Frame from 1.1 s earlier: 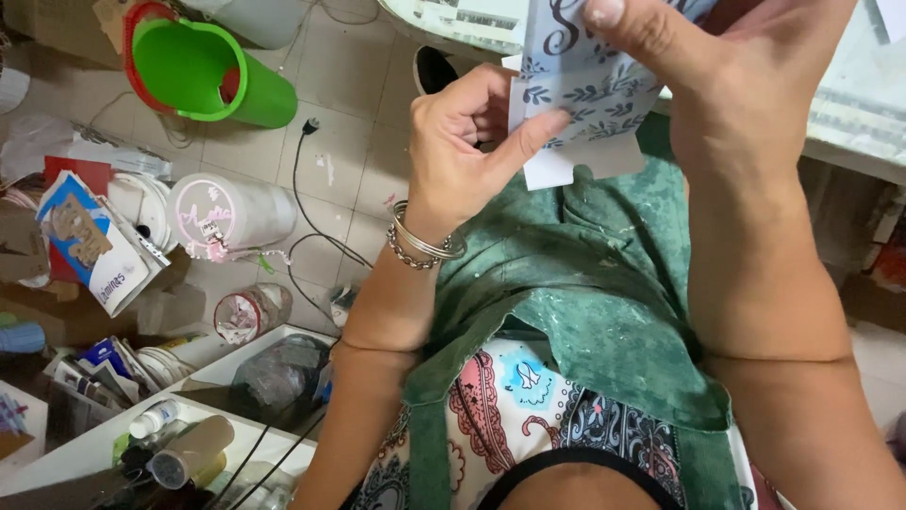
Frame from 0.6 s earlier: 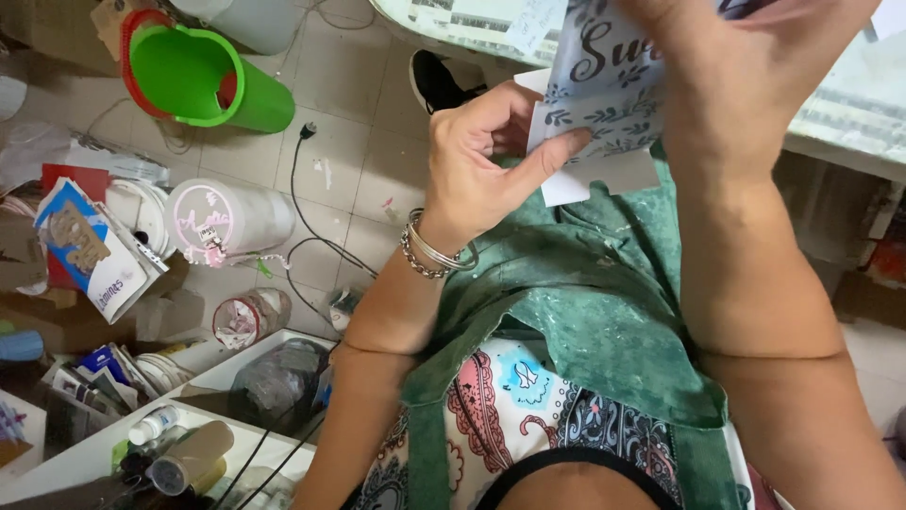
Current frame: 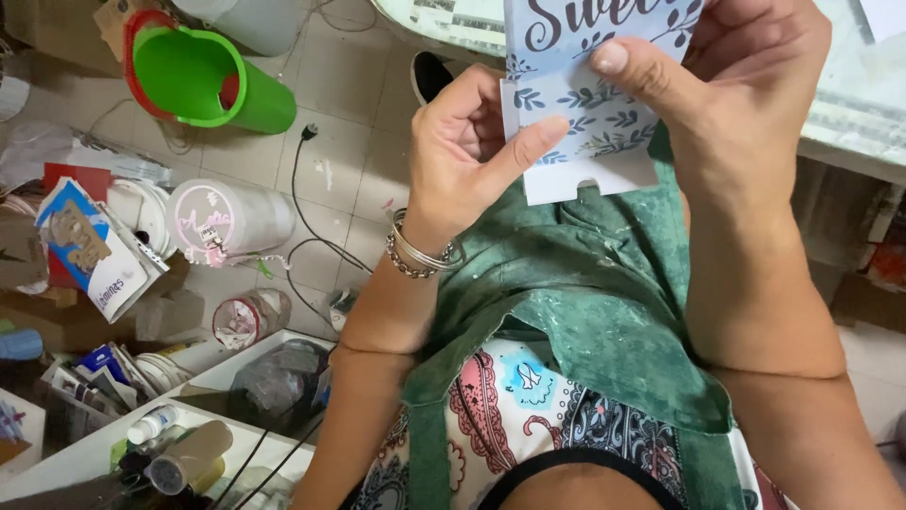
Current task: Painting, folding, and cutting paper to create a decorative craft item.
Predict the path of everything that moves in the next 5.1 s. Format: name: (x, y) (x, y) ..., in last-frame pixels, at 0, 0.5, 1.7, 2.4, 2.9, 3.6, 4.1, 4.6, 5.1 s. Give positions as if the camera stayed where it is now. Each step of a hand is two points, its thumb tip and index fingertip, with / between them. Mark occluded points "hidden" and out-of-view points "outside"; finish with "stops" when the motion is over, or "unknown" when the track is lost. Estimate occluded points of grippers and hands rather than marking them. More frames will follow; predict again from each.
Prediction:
blue leaf-patterned "Sweet" paper box: (595, 68) (556, 84) (563, 82) (562, 79) (595, 81) (580, 81) (598, 84) (603, 82) (618, 83)
left hand: (554, 137)/(530, 116) (513, 107)/(498, 104) (519, 98)/(509, 90) (528, 97)/(513, 66) (543, 109)/(547, 52) (519, 98)/(493, 31) (571, 140)/(549, 122) (569, 134)/(562, 113) (563, 128)/(566, 96)
right hand: (601, 57)/(655, 42) (598, 68)/(596, 50) (601, 77)/(603, 45) (614, 71)/(604, 38) (609, 83)/(637, 40) (590, 134)/(640, 75) (592, 146)/(634, 97) (649, 89)/(644, 87) (620, 154)/(636, 77)

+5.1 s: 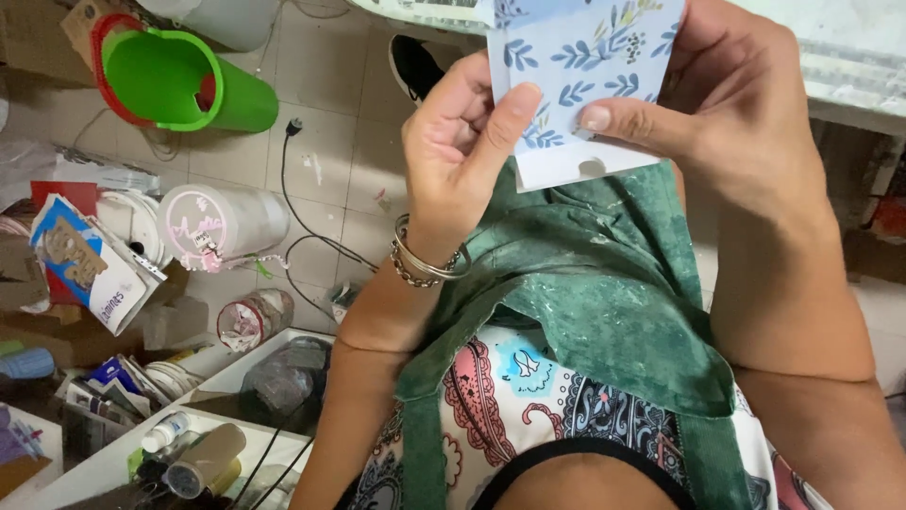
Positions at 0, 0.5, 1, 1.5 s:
blue leaf-patterned "Sweet" paper box: (583, 54) (576, 45) (533, 20) (535, 61)
left hand: (529, 107)/(529, 73) (540, 122)/(533, 74) (480, 108)/(472, 13) (438, 123)/(450, 2)
right hand: (593, 131)/(603, 46) (606, 72)/(604, 41) outside (575, 181)/(500, 13)

